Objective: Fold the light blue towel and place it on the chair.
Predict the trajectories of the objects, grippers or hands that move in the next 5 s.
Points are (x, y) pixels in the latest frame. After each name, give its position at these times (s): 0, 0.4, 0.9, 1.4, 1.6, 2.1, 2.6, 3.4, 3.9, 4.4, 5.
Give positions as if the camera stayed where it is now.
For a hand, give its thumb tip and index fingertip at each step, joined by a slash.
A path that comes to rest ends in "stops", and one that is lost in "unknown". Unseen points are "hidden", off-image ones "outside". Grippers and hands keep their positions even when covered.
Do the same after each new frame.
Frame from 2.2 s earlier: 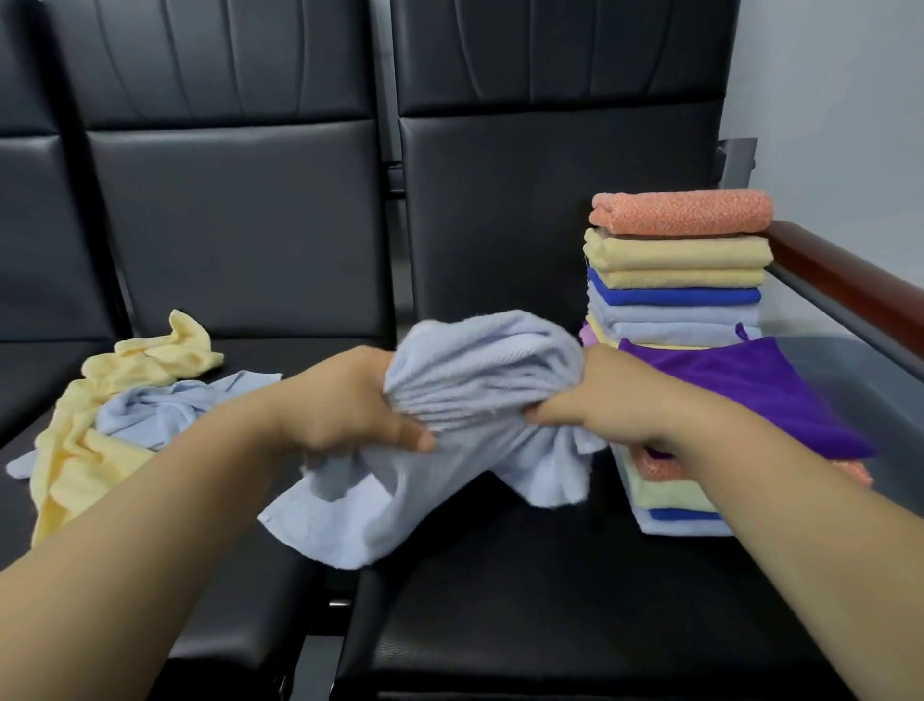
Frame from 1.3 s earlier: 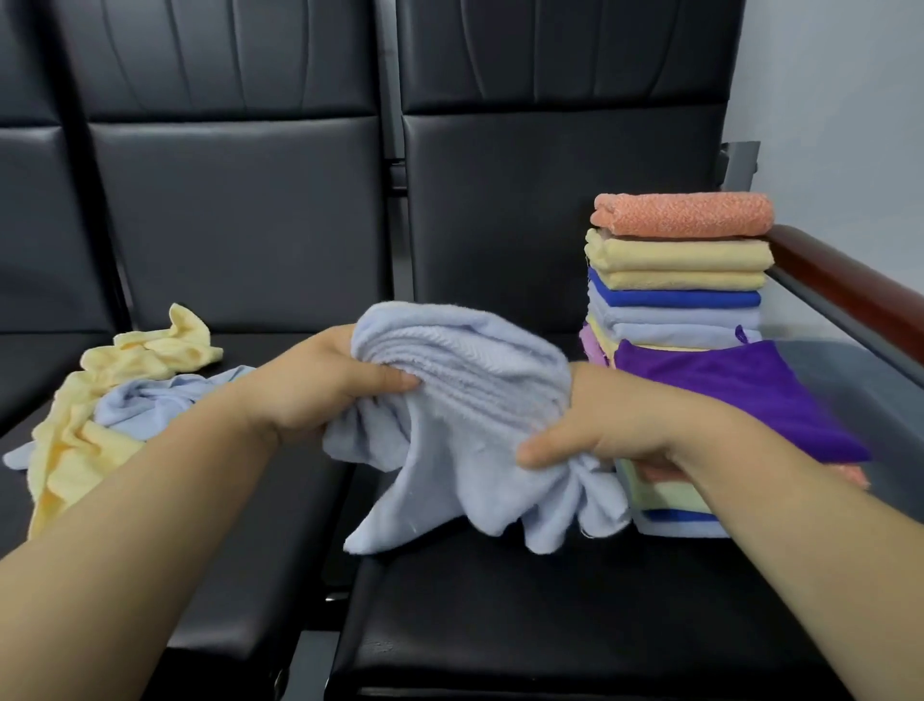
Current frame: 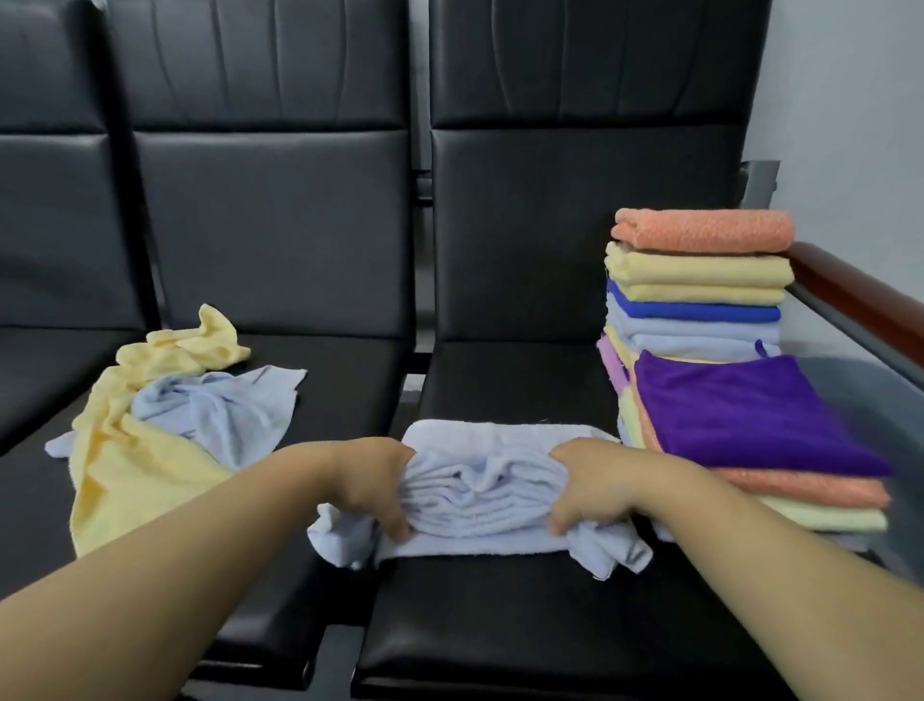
light blue towel: (481, 491) (484, 512) (478, 541) (480, 541) (481, 541) (478, 534) (467, 519) (445, 484) (433, 455) (426, 354) (422, 429)
left hand: (402, 543)/(400, 506) (457, 436)/(439, 470) (416, 461)/(398, 469) (434, 442)/(418, 450) (435, 444)/(423, 449) (423, 450)/(403, 436) (357, 448)/(334, 428) (306, 391)/(290, 407) (278, 363)/(274, 383) (240, 207)/(248, 212) (252, 365)/(256, 388)
right hand: (553, 531)/(560, 496) (529, 456)/(554, 482) (517, 472)/(559, 480) (585, 461)/(587, 464) (573, 464)/(583, 465) (559, 456)/(573, 451) (567, 432)/(584, 420) (562, 425)/(591, 427) (587, 380)/(584, 381) (578, 198)/(585, 198) (564, 404)/(567, 419)

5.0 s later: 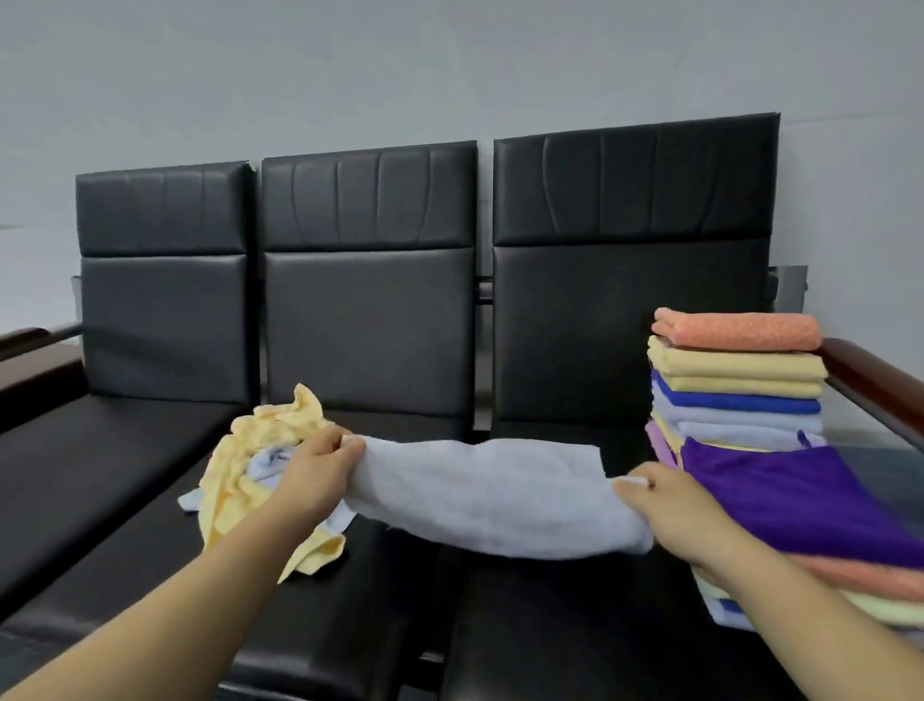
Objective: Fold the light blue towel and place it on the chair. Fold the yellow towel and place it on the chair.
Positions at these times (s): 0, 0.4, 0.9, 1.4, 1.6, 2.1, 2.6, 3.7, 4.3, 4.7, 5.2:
light blue towel: (491, 499) (484, 557) (484, 521) (489, 518) (487, 521) (550, 519) (569, 525) (812, 460) (808, 487) (780, 470) (780, 470)
left hand: (357, 438)/(358, 457) (363, 481)/(356, 499) (384, 452)/(379, 470) (388, 458)/(378, 470) (387, 485)/(365, 478) (521, 445)/(519, 454) (539, 455)/(540, 463) (681, 420)/(676, 416) (695, 453)/(656, 429) (496, 461)/(471, 425) (290, 504)/(274, 477)
right hand: (615, 482)/(618, 495) (607, 520)/(609, 532) (583, 470)/(586, 473) (580, 468)/(595, 464) (584, 489)/(616, 469) (613, 516)/(605, 536) (612, 492)/(615, 515) (813, 425)/(827, 433) (800, 466)/(835, 450) (559, 479)/(572, 439) (343, 496)/(345, 488)

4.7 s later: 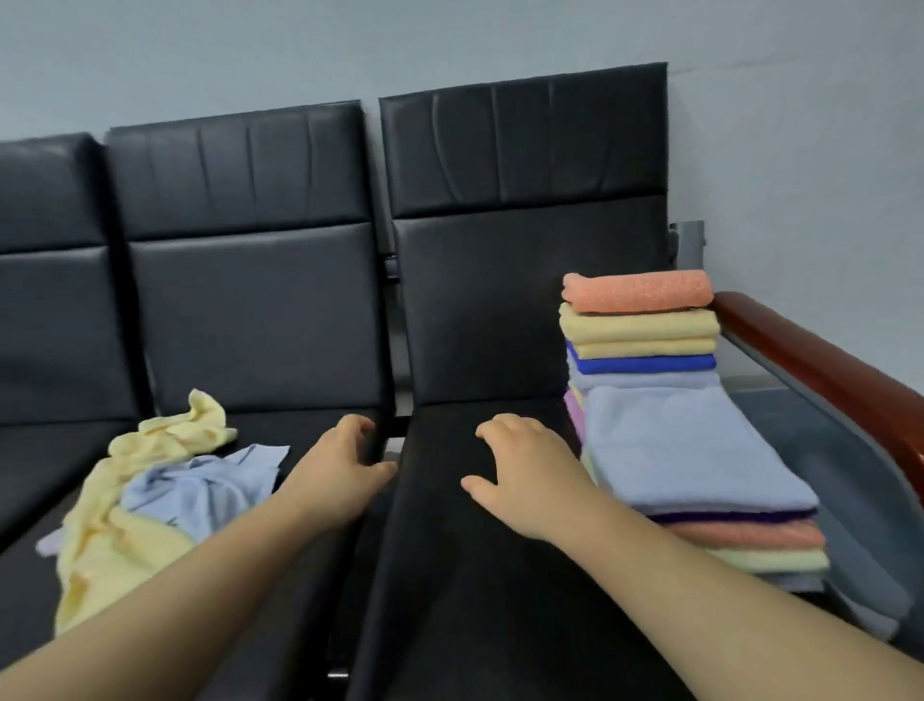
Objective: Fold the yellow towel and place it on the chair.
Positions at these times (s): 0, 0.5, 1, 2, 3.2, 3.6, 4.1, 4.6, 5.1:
yellow towel: (108, 513) (108, 513) (87, 535) (238, 418) (469, 478) (451, 497) (447, 504) (448, 526) (451, 531)
left hand: (395, 458)/(370, 421) (171, 533)/(154, 503) (132, 494)/(127, 493) (196, 379)/(230, 391) (464, 435)/(476, 455) (466, 448)/(465, 457) (444, 455)/(436, 473) (415, 437)/(400, 453) (412, 427)/(419, 438)
right hand: (460, 471)/(477, 423) (236, 514)/(242, 504) (195, 508)/(213, 477) (315, 349)/(309, 362) (508, 432)/(508, 434) (508, 443)/(514, 423) (501, 482)/(498, 455) (491, 516)/(499, 511) (473, 557)/(473, 545)

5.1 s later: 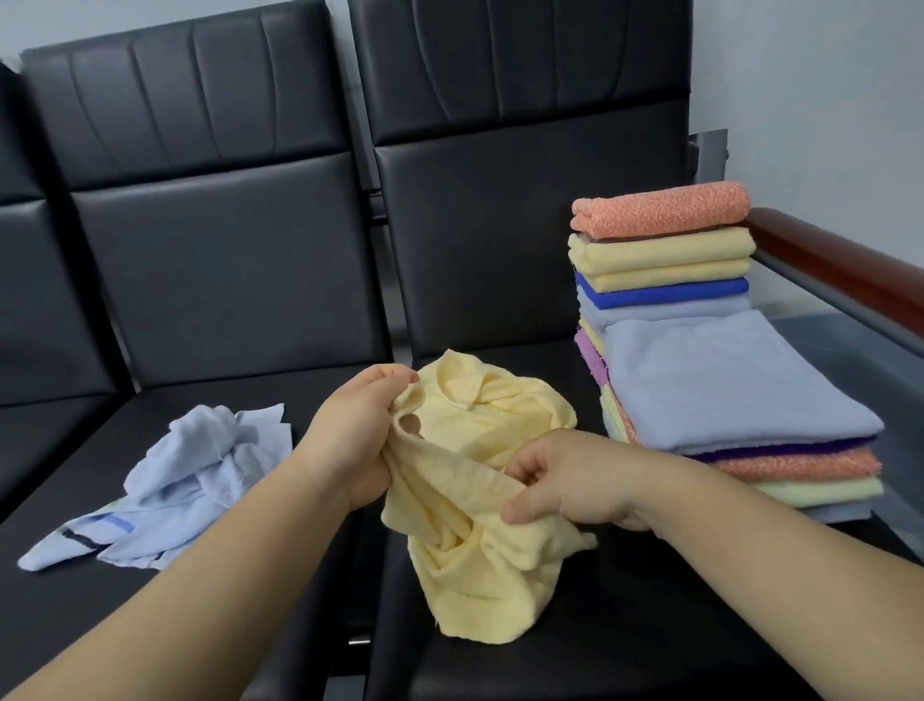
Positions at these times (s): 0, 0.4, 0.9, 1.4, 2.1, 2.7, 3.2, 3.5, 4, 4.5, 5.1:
yellow towel: (476, 491) (484, 503) (485, 483) (484, 468) (479, 439) (481, 426) (477, 434) (467, 428) (472, 423) (469, 423) (466, 437)
left hand: (416, 379)/(426, 390) (459, 474)/(435, 483) (468, 456)/(443, 447) (459, 445)/(439, 432) (453, 454)/(424, 450) (451, 434)/(456, 417) (441, 480)/(427, 456) (418, 387)/(436, 360) (413, 381)/(426, 359) (409, 411)/(418, 413) (433, 438)/(419, 440)
right hand: (496, 514)/(495, 502) (495, 448)/(509, 451) (509, 477)/(514, 468) (518, 468)/(548, 460) (524, 412)/(538, 412) (520, 420)/(516, 405) (525, 416)/(534, 422) (507, 476)/(498, 427) (505, 442)/(496, 404) (512, 422)/(508, 405) (521, 408)/(528, 416)

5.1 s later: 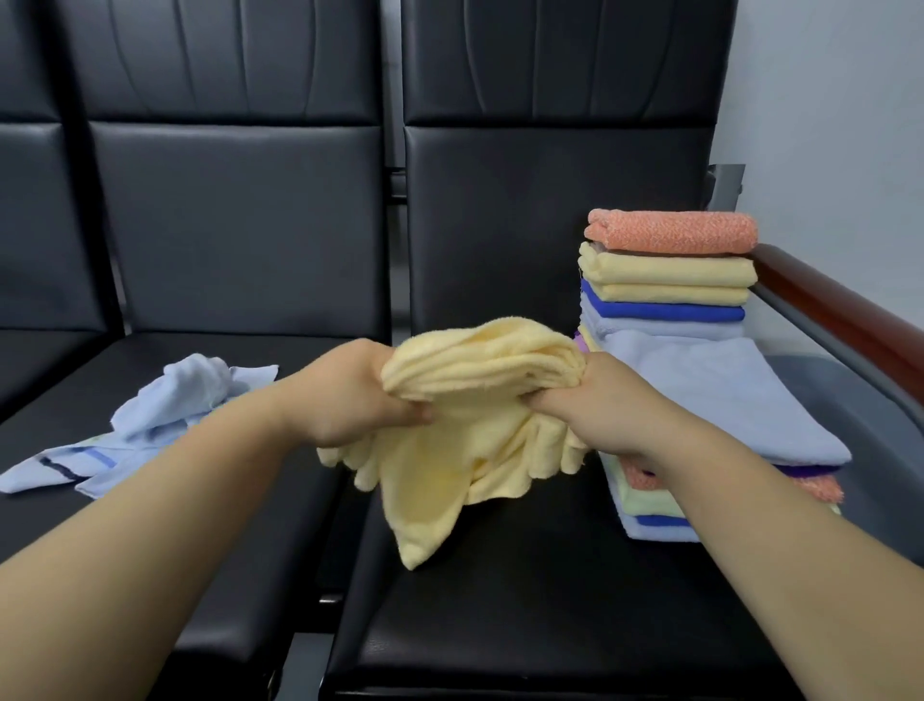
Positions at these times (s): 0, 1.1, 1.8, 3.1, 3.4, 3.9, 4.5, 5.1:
yellow towel: (465, 416) (423, 335) (449, 495) (459, 538) (462, 536) (450, 532) (432, 514) (419, 505)
left hand: (433, 412)/(421, 412) (293, 237)/(292, 243) (392, 528)/(374, 493) (397, 433)/(387, 446) (416, 442)/(407, 448) (400, 440)/(379, 429) (300, 431)/(271, 429) (249, 424)/(258, 438)
right hand: (521, 396)/(526, 405) (532, 254)/(536, 258) (505, 533)/(524, 496) (544, 456)/(549, 465) (548, 459)/(554, 463) (540, 445)/(546, 449) (537, 417)/(549, 434) (532, 408)/(543, 428)

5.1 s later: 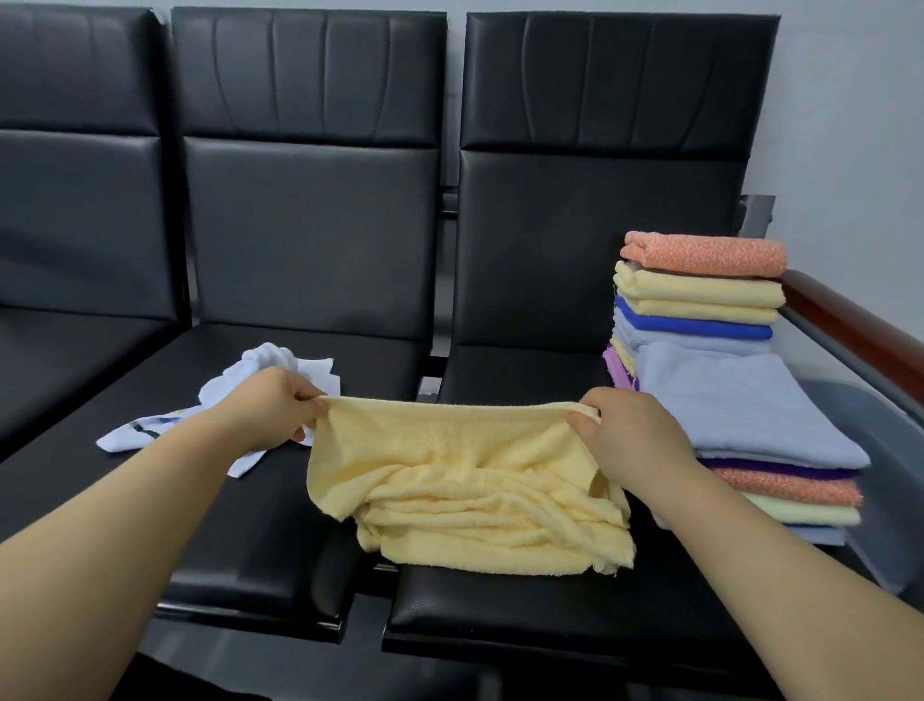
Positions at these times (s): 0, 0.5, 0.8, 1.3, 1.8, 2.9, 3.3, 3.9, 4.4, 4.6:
yellow towel: (469, 484) (457, 449) (444, 320) (456, 415) (449, 495) (454, 480) (446, 466) (451, 458) (451, 459) (466, 457)
left hand: (323, 404)/(330, 416) (305, 376)/(319, 375) (308, 211)/(313, 209) (317, 358)/(324, 374) (323, 407)/(319, 416) (359, 423)/(348, 426) (354, 388)/(331, 390) (353, 389)/(353, 390) (339, 421)/(320, 410) (377, 396)/(372, 399)
right hand: (574, 405)/(583, 423) (568, 373)/(579, 367) (582, 225)/(597, 217) (580, 398)/(584, 412) (578, 461)/(573, 471) (568, 427)/(578, 435) (563, 398)/(563, 395) (554, 396)/(564, 393) (561, 425)/(597, 423) (564, 435)/(579, 451)

